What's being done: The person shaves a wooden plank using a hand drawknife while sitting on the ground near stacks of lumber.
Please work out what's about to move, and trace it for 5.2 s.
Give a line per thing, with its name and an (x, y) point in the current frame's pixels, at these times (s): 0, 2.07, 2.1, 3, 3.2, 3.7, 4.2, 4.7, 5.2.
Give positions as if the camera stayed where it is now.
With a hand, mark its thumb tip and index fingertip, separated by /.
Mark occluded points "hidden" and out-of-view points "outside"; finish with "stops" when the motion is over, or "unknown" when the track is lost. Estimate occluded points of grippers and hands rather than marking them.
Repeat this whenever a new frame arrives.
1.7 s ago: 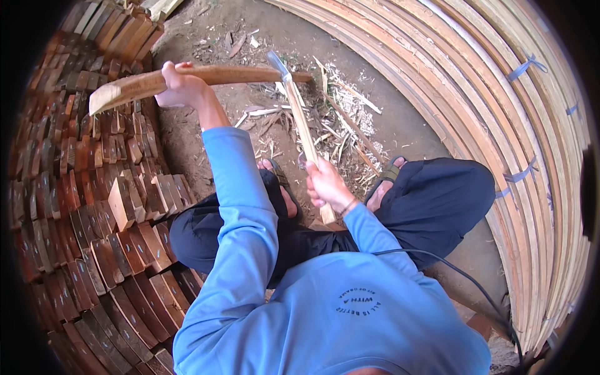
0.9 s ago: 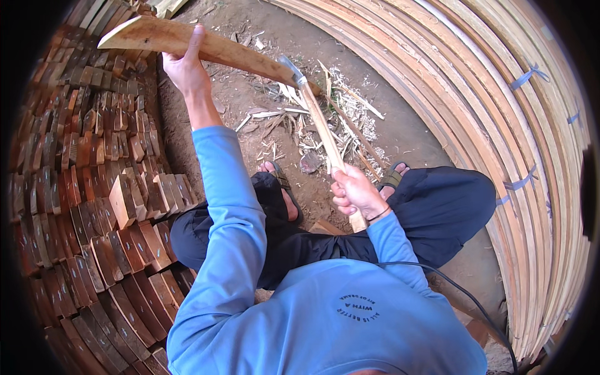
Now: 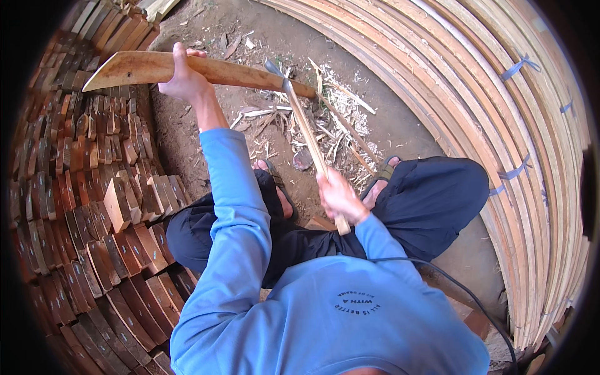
curved wooden plank: (214, 71) (365, 129) (366, 129) (350, 48) (330, 43) (388, 44) (315, 35) (206, 49) (231, 39)
wooden-handled metal blade tool: (307, 134) (356, 137) (357, 139) (345, 88) (313, 83) (295, 88) (327, 87) (287, 104) (294, 111)
left hand: (178, 45)/(178, 50) (411, 190)/(419, 178) (413, 192)/(420, 181) (430, 42)/(414, 27) (399, 26)/(373, 5) (300, 168)/(282, 157) outside (156, 16)/(161, 16) outside
right hand: (320, 179)/(320, 185) (356, 191)/(358, 193) (356, 191)/(358, 192) (377, 104)/(384, 111) (346, 19)/(361, 32) (336, 15)/(334, 21) (353, 116)/(347, 118) (294, 123)/(298, 100) (302, 136)/(305, 112)

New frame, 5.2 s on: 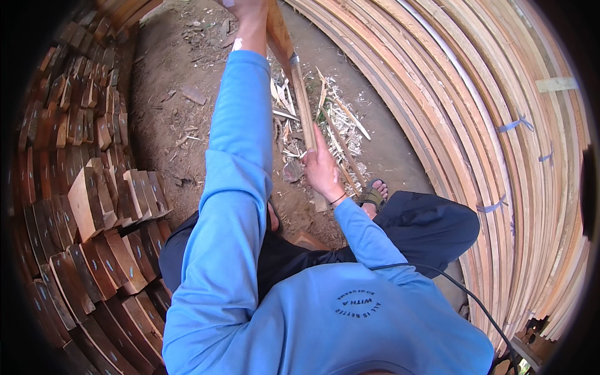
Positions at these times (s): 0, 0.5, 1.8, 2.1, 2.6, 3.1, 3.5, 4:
curved wooden plank: (277, 26) (293, 16) (300, 42) (298, 43) (294, 37) (303, 45) (314, 33) (294, 20)
wooden-handled metal blade tool: (307, 122) (334, 113) (348, 90) (351, 81) (350, 105) (344, 118) (352, 113) (343, 133)
right hand: (310, 150)/(317, 125) (341, 141)/(343, 122) (363, 117)/(360, 100) (369, 104)/(362, 89) (361, 135)/(359, 115) (349, 148)/(350, 130) (360, 144)/(353, 135) (350, 171)/(346, 177)

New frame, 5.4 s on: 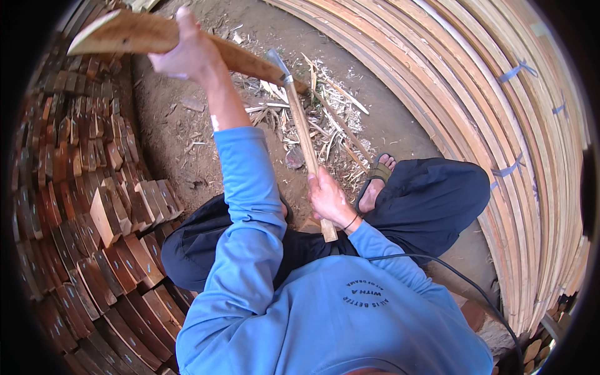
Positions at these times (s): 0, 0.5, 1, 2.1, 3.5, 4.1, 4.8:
curved wooden plank: (223, 53) (222, 80) (218, 83) (208, 78) (196, 81) (190, 97) (185, 98)
wooden-handled metal blade tool: (304, 134) (314, 148) (312, 149) (303, 128) (396, 60) (313, 123) (305, 121)
left hand: (190, 8)/(172, 17) (183, 81)/(175, 59) (163, 87)/(162, 70) (172, 62)/(166, 61) (127, 100)/(122, 89) (117, 117)/(117, 114) (120, 118)/(118, 111)
right hand: (311, 174)/(314, 180) (322, 190)/(325, 195) (323, 183)/(322, 189) (307, 160)/(303, 162) (362, 50)/(366, 57) (330, 153)/(330, 159) (315, 153)/(312, 160)

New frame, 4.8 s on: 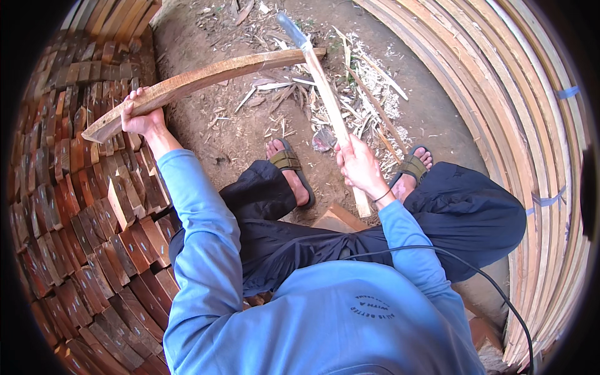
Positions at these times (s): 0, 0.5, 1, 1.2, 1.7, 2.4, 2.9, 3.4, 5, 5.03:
curved wooden plank: (199, 79) (197, 75) (198, 75) (198, 74) (198, 72) (195, 60) (191, 22) (232, 1) (210, 37) (216, 40)
wooden-handled metal blade tool: (331, 105) (318, 120) (315, 124) (314, 121) (312, 128) (314, 122) (334, 103) (335, 109) (321, 121) (322, 121)
left hand: (130, 107)/(127, 100) (130, 103)/(127, 95) (129, 101)/(127, 94) (128, 100)/(127, 92) (128, 94)/(126, 88) (131, 69)/(132, 63) (193, 8)/outside outside (170, 13)/(167, 14) (169, 13)/(164, 14)
right hand: (340, 143)/(337, 150) (329, 152)/(326, 161) (321, 153)/(317, 161) (318, 153)/(314, 158) (315, 162)/(314, 166) (316, 151)/(313, 159) (344, 136)/(340, 144) (339, 143)/(338, 155) (329, 150)/(333, 158) (327, 150)/(331, 159)

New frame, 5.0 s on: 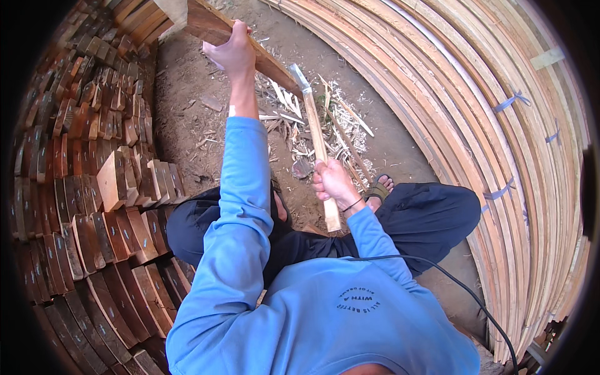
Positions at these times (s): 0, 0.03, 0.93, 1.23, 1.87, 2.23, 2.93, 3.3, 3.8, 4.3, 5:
curved wooden plank: (257, 54) (260, 58) (272, 37) (265, 44) (238, 53) (251, 51) (307, 25) (313, 18) (320, 23) (341, 25) (341, 12)
wooden-handled metal blade tool: (317, 137) (317, 137) (337, 130) (330, 130) (324, 141) (327, 143) (341, 130) (353, 132) (344, 143) stops
left hand: (238, 24)/(234, 24) (236, 24)/(231, 23) (265, 3)/(256, 1) (247, 17)/(242, 14) (222, 32)/(219, 26) (237, 27)/(233, 19) (324, 15)/(314, 8) (336, 13)/(324, 7) (354, 12)/outside unknown
right hand: (317, 164)/(320, 170) (316, 164)/(319, 170) (337, 161)/(341, 167) (326, 158)/(329, 167) (326, 168)/(327, 178) (326, 169)/(328, 178) (339, 157)/(336, 168) (344, 146)/(352, 130) (308, 26)/outside (326, 27)/(341, 3) (318, 25)/(339, 1)

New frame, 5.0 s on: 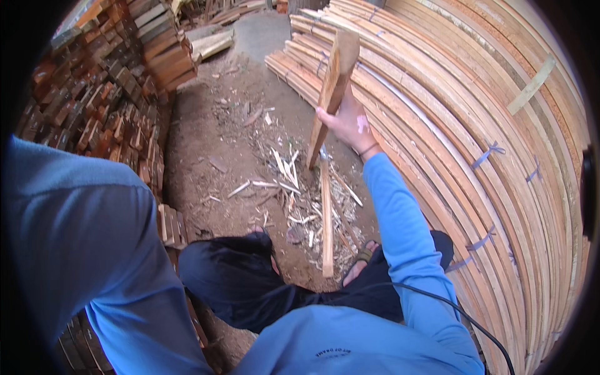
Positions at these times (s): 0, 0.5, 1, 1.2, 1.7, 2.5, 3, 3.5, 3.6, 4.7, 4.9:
curved wooden plank: (330, 96) (317, 99) (301, 112) (294, 99) (289, 109) (263, 123) (244, 121) (239, 127) (236, 129) (241, 124) (241, 122)
wooden-handled metal blade tool: (326, 206) (326, 206) (326, 206) (326, 206) (322, 210) (319, 195) (311, 189) (333, 185) (343, 179) (343, 210) (341, 208)
left hand: (168, 40)/outside (166, 46)/outside (322, 118)/(299, 78) (311, 91)/(300, 84) (303, 92)/(297, 82) (264, 99)/(258, 86) (226, 96)/(223, 88) (199, 109)/(203, 96) (198, 108)/(201, 98) (208, 93)/(201, 93) (212, 95)/(205, 92)
right hand: (311, 108)/(329, 85) (305, 115)/(324, 90) (294, 129)/(307, 103) (319, 168)/(344, 147) (326, 233)/(329, 221) (328, 219)/(329, 209) (319, 212)/(319, 203) (343, 186)/(329, 189) (352, 180)/(342, 182) (341, 238)/(338, 238) (337, 238)/(335, 239)

